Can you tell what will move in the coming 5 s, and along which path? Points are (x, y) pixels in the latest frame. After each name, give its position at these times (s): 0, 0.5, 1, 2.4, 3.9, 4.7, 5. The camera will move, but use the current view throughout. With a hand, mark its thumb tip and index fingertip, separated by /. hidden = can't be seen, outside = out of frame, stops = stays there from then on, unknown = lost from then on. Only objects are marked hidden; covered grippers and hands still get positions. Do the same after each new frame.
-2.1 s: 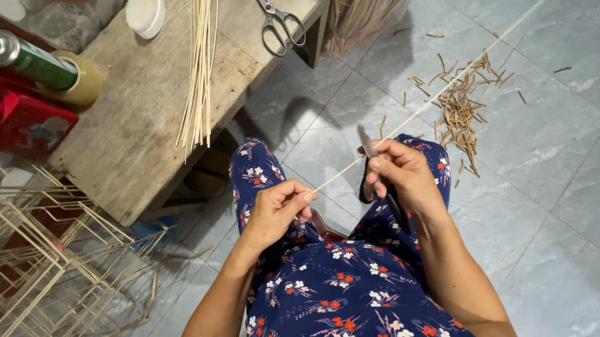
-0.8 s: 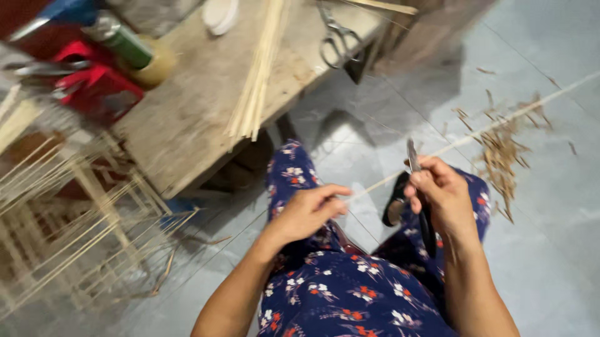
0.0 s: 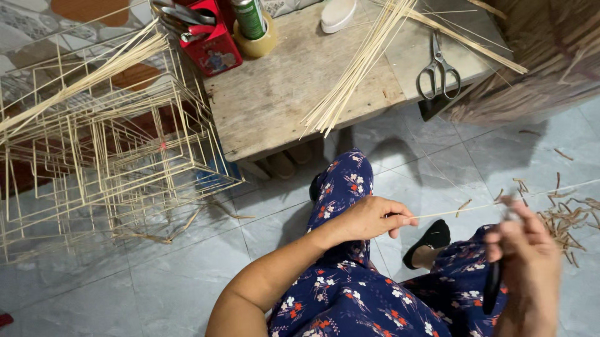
black-handled knife: (497, 262) (479, 250) (455, 242) (508, 264) (490, 261) stops
thin bamboo strip: (487, 206) (485, 211) (532, 207) hidden (283, 91) stops
long bamboo strip: hidden hidden hidden hidden hidden (350, 48) (362, 67)
left hand: (408, 221)/(415, 224) (391, 219)/(397, 222) (402, 220)/(410, 221) (299, 135)/(304, 128) (318, 100)/(315, 99) (313, 123)/(318, 121) (334, 132)/(337, 127)
right hand: (504, 224)/(504, 205) (481, 222)/(479, 209) (452, 221)/(449, 209) (534, 232)/(526, 225) (510, 234)/(502, 222) (511, 235)/(510, 224) (508, 235)/(509, 222)

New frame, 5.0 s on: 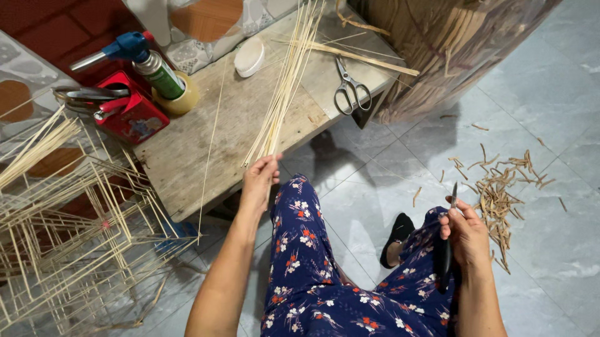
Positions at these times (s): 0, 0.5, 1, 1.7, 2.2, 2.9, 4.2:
black-handled knife: (448, 239) (415, 248) (412, 274) (424, 247) (425, 268) stops
long bamboo strip: (284, 98) (389, 139) (396, 187) (394, 239) (394, 231) (387, 242) (379, 248)
left hand: (276, 161)/(278, 156) (359, 203)/(362, 198) (391, 224)/(392, 227) (411, 221)/(422, 213) (408, 212)/(418, 199) stops
right hand: (451, 210)/(449, 199) (413, 226)/(404, 212) (392, 259)/(387, 248) (409, 232)/(398, 216) (429, 234)/(416, 200) (426, 233)/(414, 205) (431, 230)/(416, 205)

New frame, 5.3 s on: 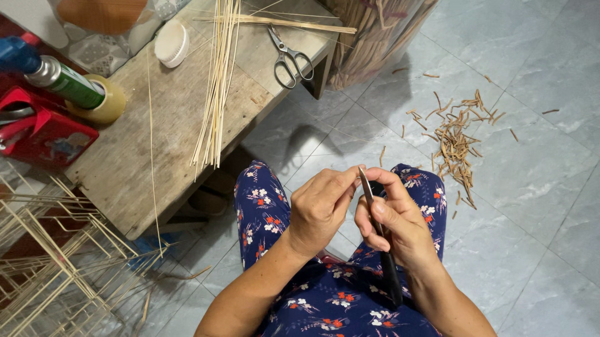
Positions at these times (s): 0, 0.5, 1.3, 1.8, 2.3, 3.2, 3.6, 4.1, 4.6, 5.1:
black-handled knife: (380, 236) (377, 233) (375, 229) (378, 231) (379, 231) (376, 214) (415, 209) (377, 208) (373, 208) (412, 207)
long bamboo strip: (357, 182) (356, 178) (354, 175) hidden hidden (452, 112) (450, 137) (426, 144) (411, 149) (423, 147)
left hand: (354, 182)/(358, 167) (350, 179)/(357, 162) (350, 173)/(353, 167) (349, 180)/(354, 172) (348, 178)/(355, 172) (331, 213)/(329, 212) (292, 241)/(291, 242) (342, 207)/(348, 196) (335, 211)/(338, 222) (310, 235)/(312, 247)
right hand: (378, 200)/(365, 175) (374, 198)/(362, 172) (373, 189)/(361, 167) (369, 191)/(357, 172) (370, 189)/(358, 171) (362, 210)/(365, 174) (400, 187)/(404, 161) (362, 207)/(362, 182) (362, 210)/(360, 183) (400, 182)/(401, 159)

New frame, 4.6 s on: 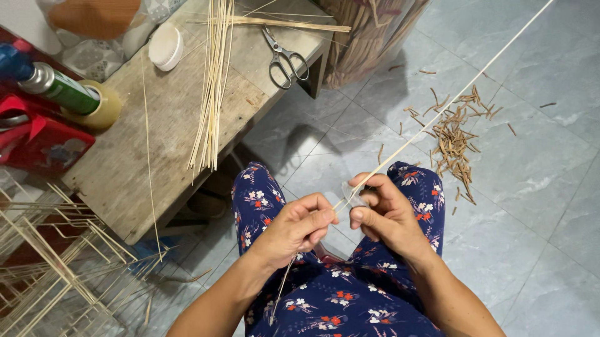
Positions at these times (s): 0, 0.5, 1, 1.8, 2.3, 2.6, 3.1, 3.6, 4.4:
black-handled knife: (367, 208) (406, 206) (372, 205) (402, 195) (373, 197) (390, 198) (399, 193) (404, 200) (395, 197)
long bamboo strip: (403, 148) (414, 145) (384, 153) (353, 193) (339, 197) (330, 209) (319, 219) (307, 208) (324, 197)
left hand: (329, 211)/(333, 222) (305, 237)/(308, 249) (341, 192)/(347, 205) (316, 222)/(317, 236) (335, 198)/(344, 213) (328, 209)/(333, 223) (317, 217)/(321, 231) (306, 204)/(316, 210) (313, 203)/(321, 203)
right hand: (357, 210)/(354, 183) (393, 181)/(394, 158) (356, 202)/(354, 180) (389, 174)/(387, 157) (359, 193)/(355, 177) (377, 178)/(374, 163) (387, 166)/(383, 154) (395, 158)/(390, 144) (396, 144)/(387, 142)

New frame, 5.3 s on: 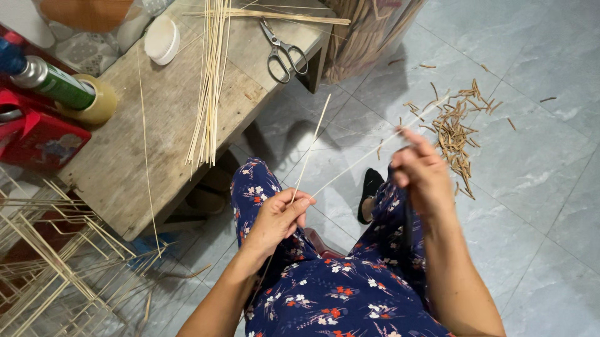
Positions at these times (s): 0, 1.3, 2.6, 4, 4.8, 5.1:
black-handled knife: (407, 197) (392, 208) (402, 224) (405, 216) (420, 210) (400, 212)
long bamboo strip: (323, 187) (336, 183) (370, 182) (390, 158) (399, 150) (425, 141)
thin split bamboo strip: (292, 201) (294, 200) (307, 169) (307, 192) (307, 193) (312, 189)
left hand: (306, 200)/(314, 203) (309, 202)/(322, 200) (318, 172)/(320, 155) (331, 197)/(332, 199) (327, 198)/(329, 201) (333, 195)/(334, 196)
right hand: (404, 154)/(404, 133) (379, 170)/(367, 154) (386, 192)/(373, 173) (390, 174)/(379, 152) (413, 162)/(406, 138) (385, 176)/(375, 159)

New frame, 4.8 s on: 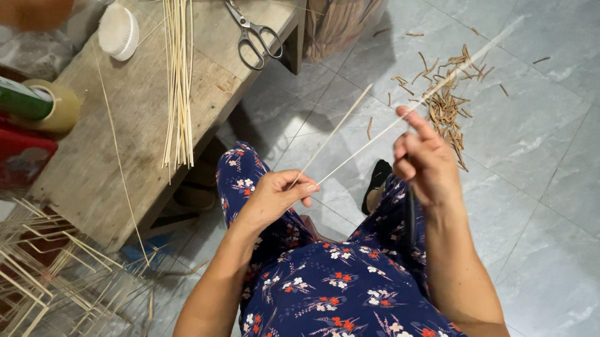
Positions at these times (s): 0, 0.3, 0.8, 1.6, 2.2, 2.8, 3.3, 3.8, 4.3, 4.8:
black-handled knife: (410, 192) (389, 196) (367, 216) (394, 200) (405, 190) (408, 196) (380, 212) (384, 211) (381, 211) (345, 226)
long bamboo strip: (384, 131) (410, 120) (410, 109) (416, 109) (423, 108) (453, 96) (311, 85) (121, 156) (126, 165) (126, 165)
thin split bamboo strip: (293, 183) (299, 179) (293, 183) (298, 182) (275, 191) (268, 186) (259, 183) (127, 211) (118, 198) (290, 145)
left hand: (314, 186)/(316, 190) (319, 183)/(322, 184) (313, 187)/(315, 188) (318, 185)/(321, 187) (300, 193)/(303, 196) (290, 200)/(294, 200) (271, 187)/(275, 186) (152, 199)/(152, 199) (131, 188)/(130, 192) (273, 188)/(281, 188)
right hand: (399, 143)/(392, 119) (372, 160)/(361, 143) (342, 183)/(330, 163) (374, 159)/(362, 142) (392, 145)/(379, 128) (397, 145)/(386, 128) (357, 166)/(345, 148) (360, 167)/(348, 158) (359, 172)/(347, 164) (317, 201)/(301, 170)

